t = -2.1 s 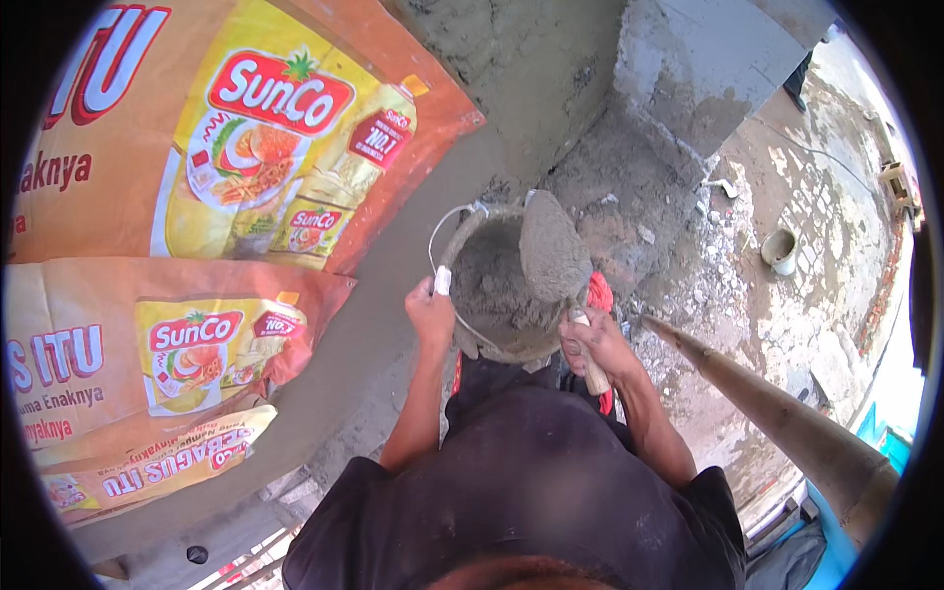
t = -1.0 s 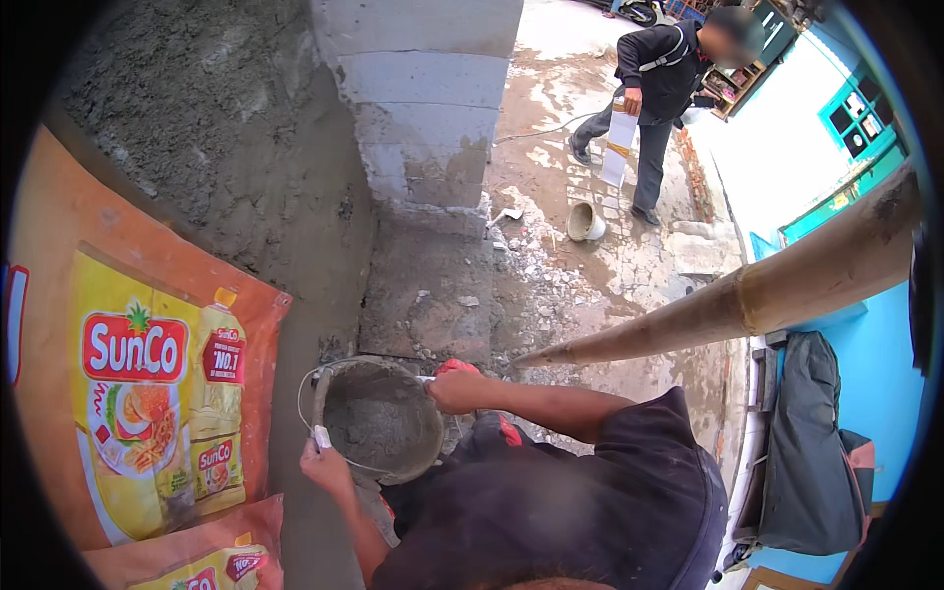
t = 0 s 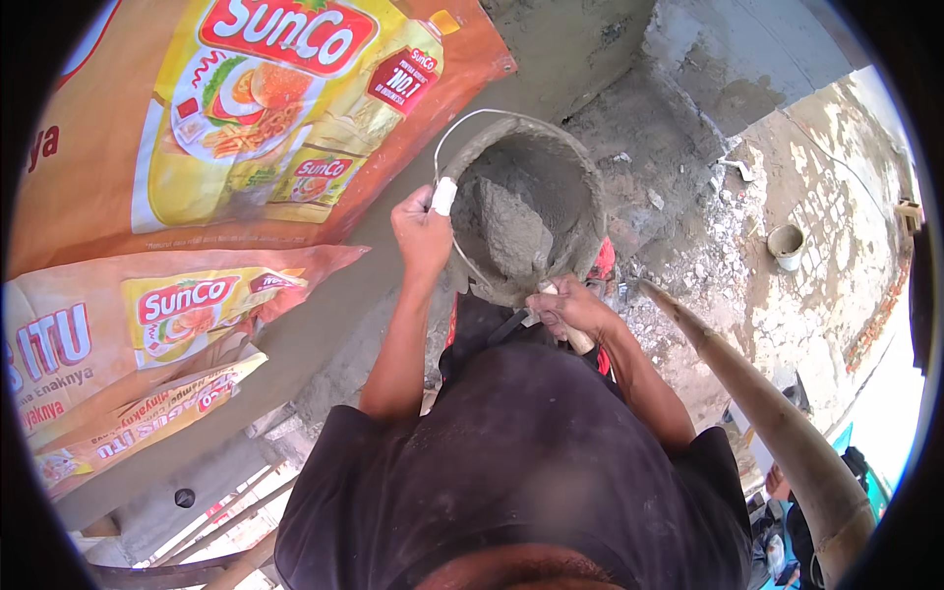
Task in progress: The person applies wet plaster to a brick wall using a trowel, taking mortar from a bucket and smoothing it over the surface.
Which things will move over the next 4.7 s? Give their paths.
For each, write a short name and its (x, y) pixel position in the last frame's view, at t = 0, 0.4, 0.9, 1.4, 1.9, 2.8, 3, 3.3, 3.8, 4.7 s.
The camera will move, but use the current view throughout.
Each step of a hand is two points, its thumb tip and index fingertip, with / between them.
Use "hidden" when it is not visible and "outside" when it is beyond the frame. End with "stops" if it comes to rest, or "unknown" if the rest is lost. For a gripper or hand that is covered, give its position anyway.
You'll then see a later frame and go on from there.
mortar bucket with wire handle: (522, 211) (487, 229) (450, 232) (496, 204) (598, 235) (553, 244) (522, 227) (492, 205) (479, 212) (530, 238)
steel trowel with wooden handle: (528, 258) (681, 174) outside (568, 213) (614, 254) (548, 277) (597, 241) (823, 197) outside (538, 222)
left hand: (448, 184)/(435, 218) (412, 215)/(414, 236) (381, 229)/(383, 249) (435, 179)/(425, 196) (575, 181)/(528, 204) (463, 214)/(458, 251) (434, 215)/(443, 233) (408, 198)/(418, 216) (406, 211)/(405, 236) (489, 220)/(475, 234)
right hand: (532, 303)/(544, 308) (658, 210)/(656, 216) outside (577, 246)/(583, 236) (614, 288)/(629, 291) (559, 317)/(573, 320) (600, 296)/(605, 300) (783, 181)/(781, 183) outside (560, 262)/(565, 256)

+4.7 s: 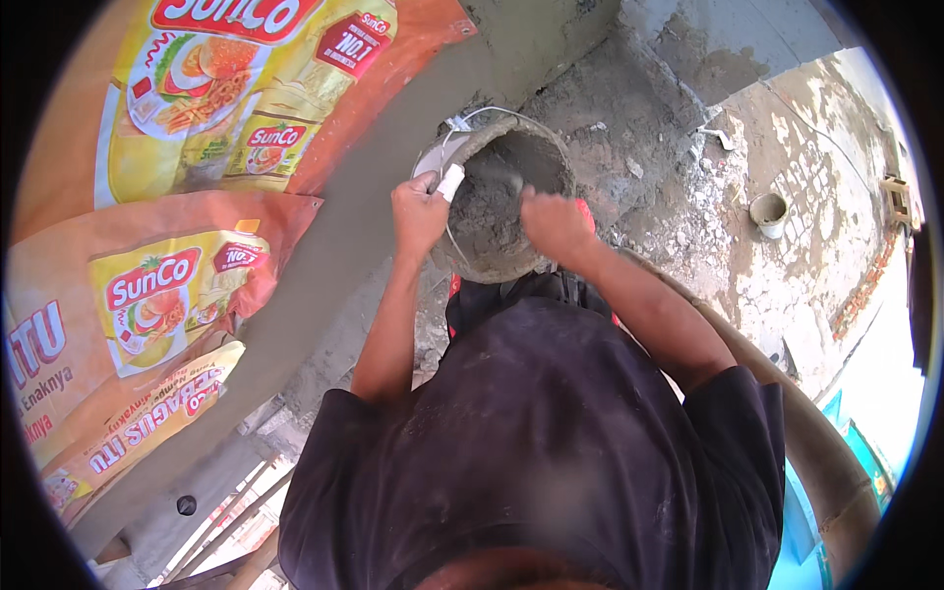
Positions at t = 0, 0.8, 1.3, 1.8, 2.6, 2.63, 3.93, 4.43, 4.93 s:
steel trowel with wooden handle: (509, 183) (517, 211) (533, 179) (491, 163) (519, 196) (518, 185) (495, 187) (551, 227) (505, 244)
left hand: (454, 178)/(440, 194) (450, 196)/(435, 221) (452, 215)/(439, 239) (424, 184)/(413, 215) (430, 176)/(431, 198) (434, 177)/(435, 198) (444, 172)/(444, 185) (490, 194)/(486, 201) (455, 179)/(452, 191)
right hand: (534, 223)/(538, 218) (535, 241)/(543, 240) (541, 216)/(551, 214) (513, 206)/(519, 203) (522, 230)/(523, 228) (529, 219)/(530, 217) (519, 232)/(523, 229) (572, 238)/(571, 234) (516, 241)/(521, 247)

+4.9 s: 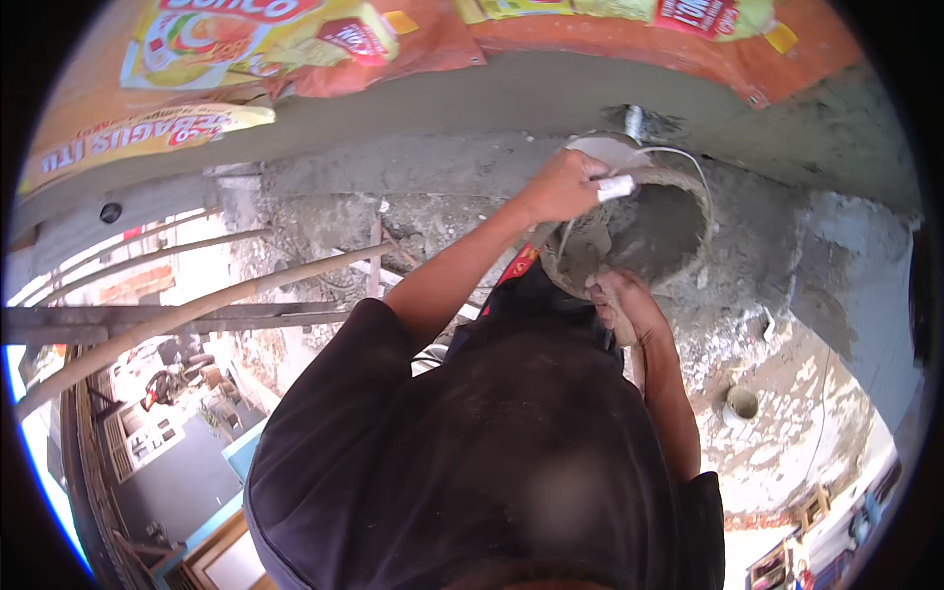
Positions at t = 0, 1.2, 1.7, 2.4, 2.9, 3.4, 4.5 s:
mortar bucket with wire handle: (625, 221) (620, 223) (615, 231) (633, 209) (635, 170) (621, 160) (621, 238)
steel trowel with wooden handle: (593, 263) (602, 248) (586, 267) (611, 252) (809, 455) hidden (578, 271)
left hand: (623, 188)/(604, 187) (588, 187)/(574, 199) (602, 207)/(576, 214) (588, 165)/(581, 165) (595, 103)/(576, 117) (597, 110)/(566, 118) (587, 198)/(566, 211)
right hand: (605, 271)/(601, 276) (615, 290)/(621, 274) (587, 297)/(594, 291) (596, 285)/(600, 298) (803, 425)/(802, 421) unknown

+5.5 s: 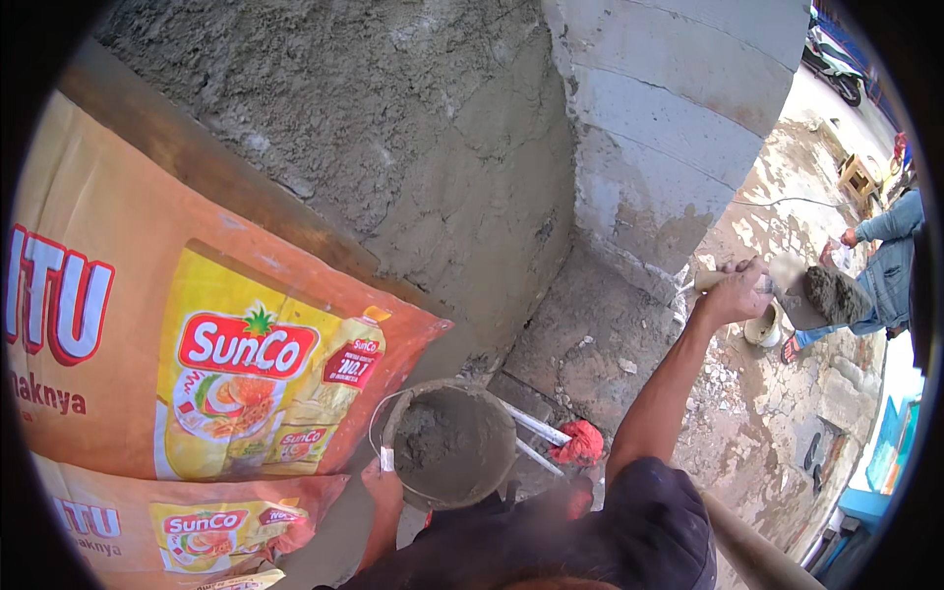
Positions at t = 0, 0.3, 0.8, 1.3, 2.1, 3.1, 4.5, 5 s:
mortar bucket with wire handle: (448, 444) (448, 450) (473, 445) (510, 480) (396, 503) (474, 441) (489, 442) (455, 478)
steel trowel with wooden handle: (794, 291) (548, 127) (506, 458) (530, 479) (421, 516) (531, 465) (581, 399) (719, 315)
left hand: (386, 452)/(392, 472) (392, 452)/(394, 474) (417, 453)/(419, 464) (476, 478)/(475, 487) (343, 502)/(350, 510) (401, 465)/(397, 450) (423, 451)/(427, 454) (398, 504)/(408, 511)
right hand: (750, 259)/(746, 263) (556, 147)/(568, 150) (533, 472)/(534, 459) (551, 482)/(555, 476) (451, 541)/(466, 533) (533, 503)/(542, 502) (580, 441)/(581, 442) (621, 283)/(625, 286)

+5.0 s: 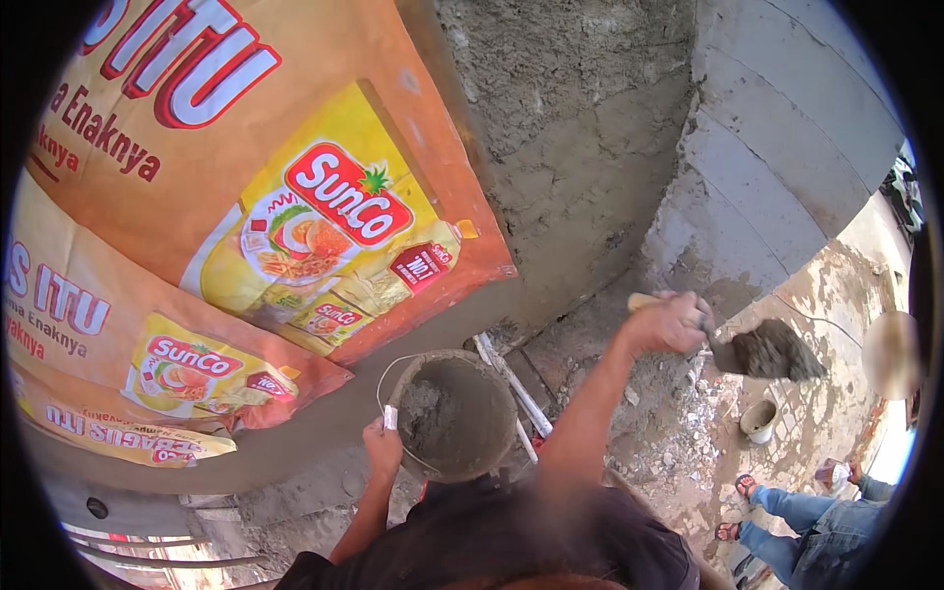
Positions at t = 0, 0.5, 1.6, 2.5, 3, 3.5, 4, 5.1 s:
mortar bucket with wire handle: (451, 416) (453, 401) (451, 393) (445, 403) (431, 406) (451, 392) (437, 407) (420, 404)
steel trowel with wooden handle: (740, 342) (559, 326) (481, 249) (509, 248) (464, 272) (629, 113) (585, 241) (475, 256)
left hand: (387, 419)/(393, 430) (393, 410)/(397, 420) (398, 399)/(401, 408) (387, 408)/(389, 425) (377, 412)/(384, 420) (394, 405)/(399, 415) (378, 414)/(385, 426) (372, 416)/(379, 420)
right hand: (674, 285)/(675, 290) (533, 356)/(539, 350) (488, 262)/(487, 276) (505, 256)/(501, 265) (469, 303)/(467, 306) (631, 136)/(621, 152) (571, 246)/(571, 254) (453, 268)/(452, 271)

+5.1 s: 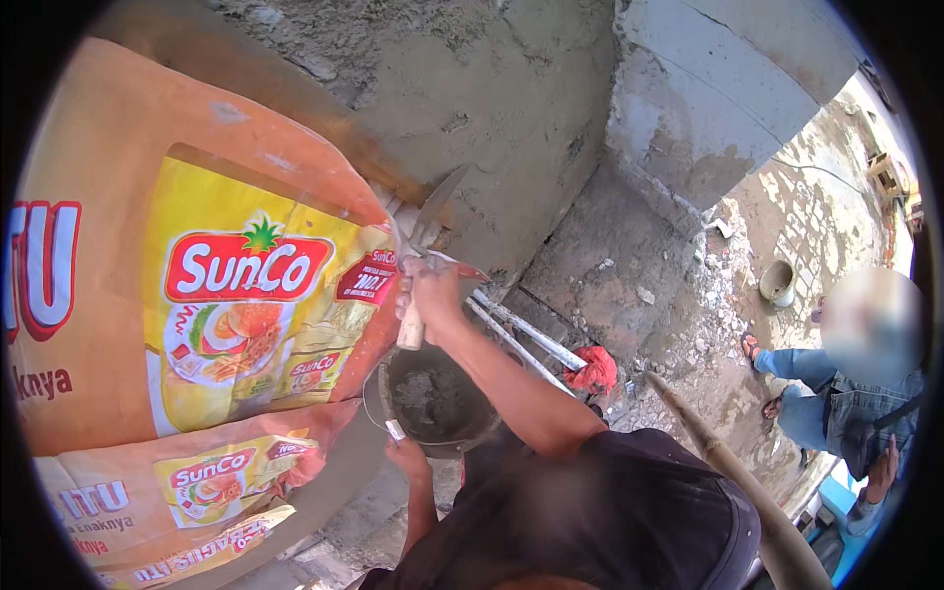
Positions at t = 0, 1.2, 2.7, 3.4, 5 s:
mortar bucket with wire handle: (438, 395) (481, 372) (497, 386) (517, 413) (508, 418)
steel trowel with wooden handle: (426, 236) (454, 347) (518, 419) (508, 387) (540, 402)
left hand: (397, 427)/(406, 427) (425, 398)/(430, 399) (429, 381)/(431, 384) (459, 389)/(457, 377) (461, 392)/(459, 382)
right hand: (408, 261)/(408, 264) (481, 379)/(493, 373) (539, 421)/(545, 406) (560, 408)/(551, 393) (578, 414)/(574, 402)

